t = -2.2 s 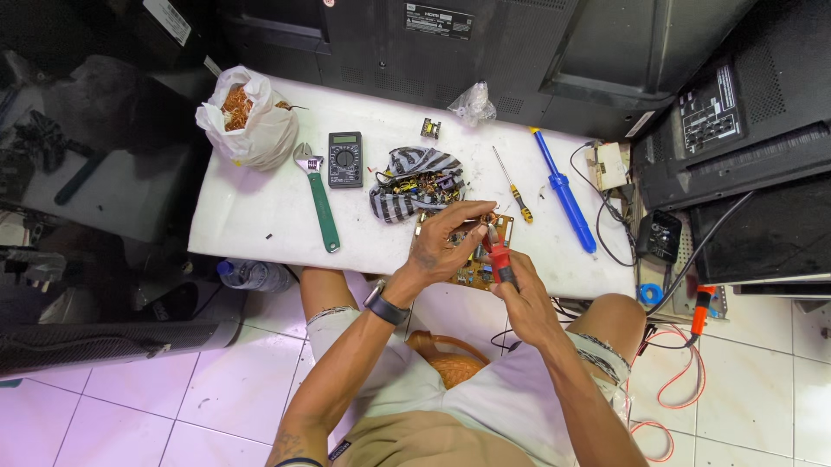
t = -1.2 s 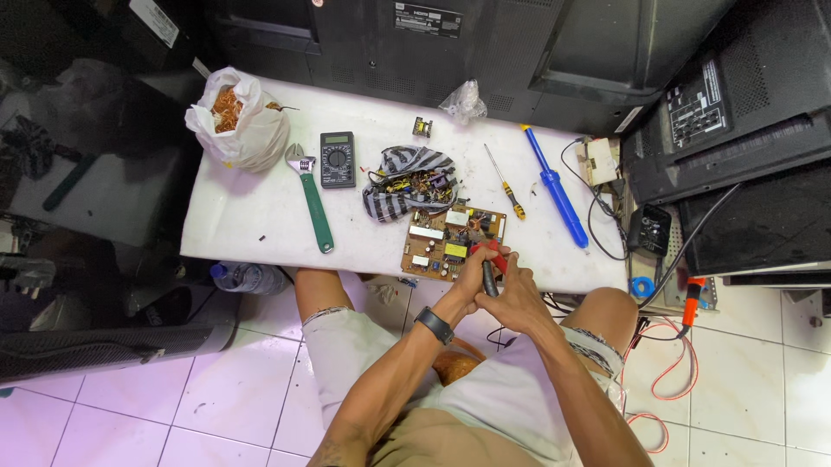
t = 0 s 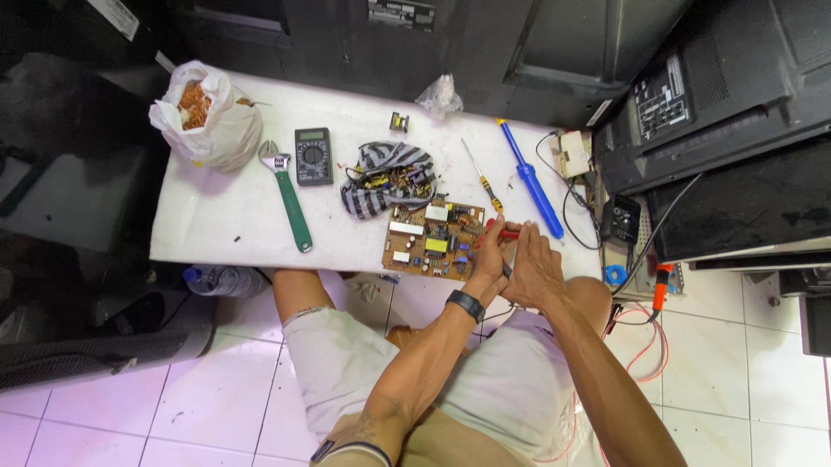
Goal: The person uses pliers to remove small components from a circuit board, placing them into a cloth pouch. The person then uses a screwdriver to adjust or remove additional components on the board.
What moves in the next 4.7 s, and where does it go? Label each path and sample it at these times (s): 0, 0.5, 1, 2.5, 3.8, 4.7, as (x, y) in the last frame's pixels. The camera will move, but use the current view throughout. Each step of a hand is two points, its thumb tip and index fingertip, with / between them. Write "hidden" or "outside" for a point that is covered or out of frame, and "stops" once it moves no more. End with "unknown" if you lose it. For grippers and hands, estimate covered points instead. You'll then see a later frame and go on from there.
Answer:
red-handled pliers: (504, 239) (501, 240) (501, 242) (464, 258) (467, 252) (463, 264)
left hand: (503, 215)/(517, 224) (494, 222)/(505, 232) (492, 218)/(498, 231) (411, 208)/(435, 200) (400, 184)/(399, 181) (396, 188)/(400, 180)
right hand: (502, 290)/(527, 227) (495, 283)/(518, 229) (499, 271)/(522, 232) (459, 284)/(459, 266) (464, 275)/(462, 259) (458, 289)/(457, 272)

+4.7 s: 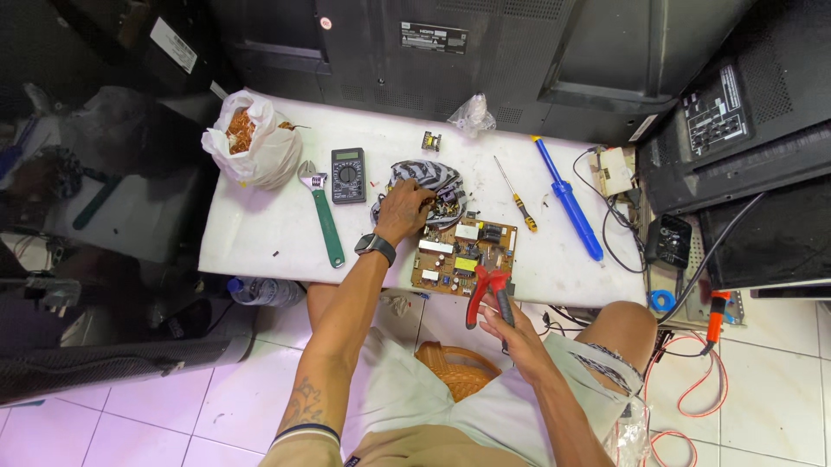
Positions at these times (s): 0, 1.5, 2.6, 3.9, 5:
red-handled pliers: (492, 285) (499, 268) (499, 279) (501, 272) (499, 292)
small copper coil: hidden (470, 238) (477, 245) (476, 245) (477, 257)
left hand: (427, 206)/(431, 198) (478, 242)/(475, 218) (474, 253)/(466, 212) (471, 240)/(474, 244) (469, 262)/(470, 253)
right hand: (486, 312)/(486, 293) (492, 300)/(511, 253) (489, 310)/(512, 264) (496, 305)/(511, 263) (492, 324)/(506, 274)

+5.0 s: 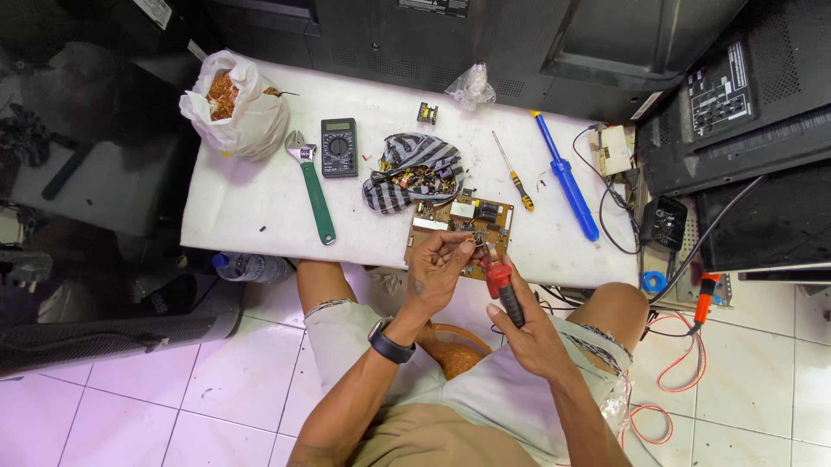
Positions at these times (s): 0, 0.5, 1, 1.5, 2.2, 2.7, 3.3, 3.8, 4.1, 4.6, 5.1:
red-handled pliers: (499, 275) (502, 281) (512, 288) (516, 275) (521, 276) (519, 275) (514, 264) (516, 264) stops
left hand: (468, 243)/(469, 234) (463, 239)/(467, 241) (474, 254)/(472, 236) (482, 265)/(477, 241) (481, 260)/(477, 243) (486, 243)/(486, 233) (476, 241)/(475, 224) (481, 245)/(475, 228) stops
right hand: (490, 307)/(506, 257) (496, 301)/(496, 280) (501, 326)/(486, 299) (526, 317)/(509, 275) (531, 311)/(512, 274) (520, 298)/(521, 290) (517, 301)/(512, 272) (518, 299)/(518, 273) (523, 299)/(523, 271) (531, 301)/(532, 277) (531, 290)/(535, 271)

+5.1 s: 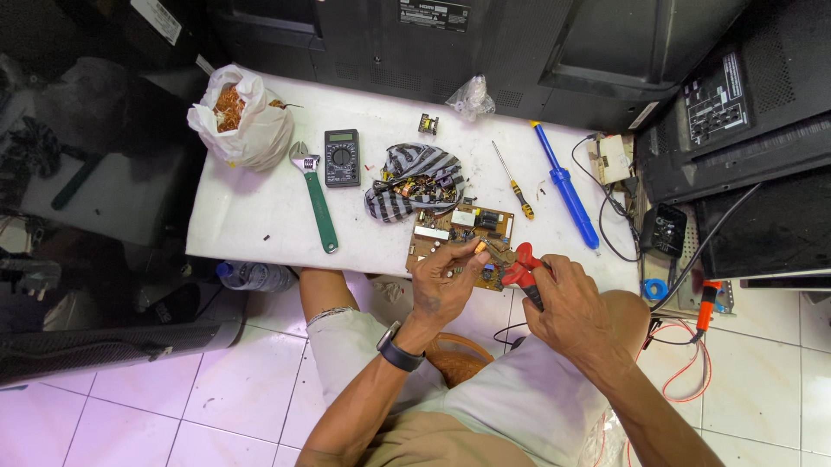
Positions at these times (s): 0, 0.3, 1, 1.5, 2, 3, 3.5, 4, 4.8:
red-handled pliers: (522, 271) (523, 271) (506, 277) (500, 286) (494, 290) (523, 269) (523, 274) (524, 274) (503, 261)
small copper coil: (480, 246) (482, 245) (472, 239) (472, 237) (472, 233) (481, 255) (485, 258) (486, 252) (475, 229)
left hand: (485, 255)/(476, 242) (487, 253)/(478, 242) (467, 245)/(481, 263) (458, 242)/(478, 259) (470, 238)/(479, 250) (486, 265)/(478, 253) (491, 263)/(484, 260) (490, 256)/(487, 258) (474, 227)/(477, 262)
right hand: (531, 296)/(535, 277) (530, 292)/(536, 279) (511, 304)/(515, 293) (499, 325)/(494, 318) (486, 335)/(475, 314) (532, 303)/(524, 272) (533, 310)/(530, 289) (531, 304)/(530, 288) (506, 290)/(510, 276)

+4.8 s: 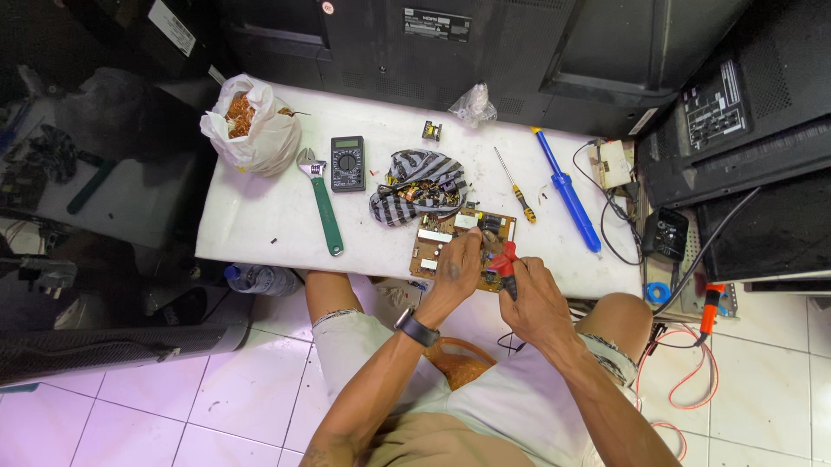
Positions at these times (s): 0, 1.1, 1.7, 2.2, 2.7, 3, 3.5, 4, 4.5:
red-handled pliers: (504, 263) (511, 259) (513, 258) (514, 265) (515, 266) (514, 268) (509, 265) (523, 249) (511, 256)
left hand: (475, 229)/(478, 263) (466, 234)/(472, 243) (470, 237)/(470, 248) (479, 249)/(473, 254) (479, 243)/(478, 251) (475, 239)/(480, 257) (478, 229)/(478, 250) (464, 232)/(471, 249) (472, 235)/(472, 245)
right hand: (507, 291)/(511, 278) (517, 299)/(510, 271) (521, 292)/(518, 267) (524, 298)/(524, 274) (525, 295)/(531, 280) (523, 295)/(529, 280) (513, 294)/(520, 284) (517, 284)/(519, 273) (508, 287)/(503, 264)

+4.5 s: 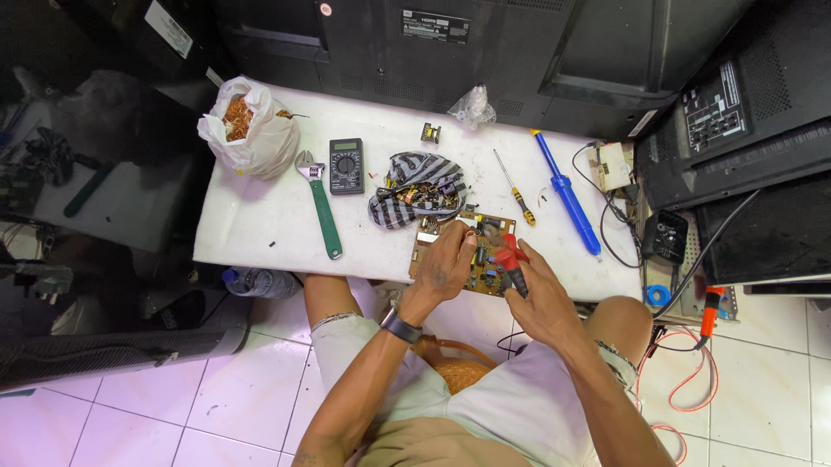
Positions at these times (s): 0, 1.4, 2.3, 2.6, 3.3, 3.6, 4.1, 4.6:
left hand: (471, 238)/(470, 247) (468, 240)/(478, 261) (474, 232)/(482, 245) (484, 238)/(485, 233) (464, 228)/(469, 226) stops
right hand: (508, 290)/(502, 267) (511, 290)/(518, 273) (506, 293)/(508, 287) (504, 306)/(496, 298) (508, 309)/(500, 284) (525, 287)/(525, 265) (526, 294)/(515, 262) (523, 293)/(513, 260)

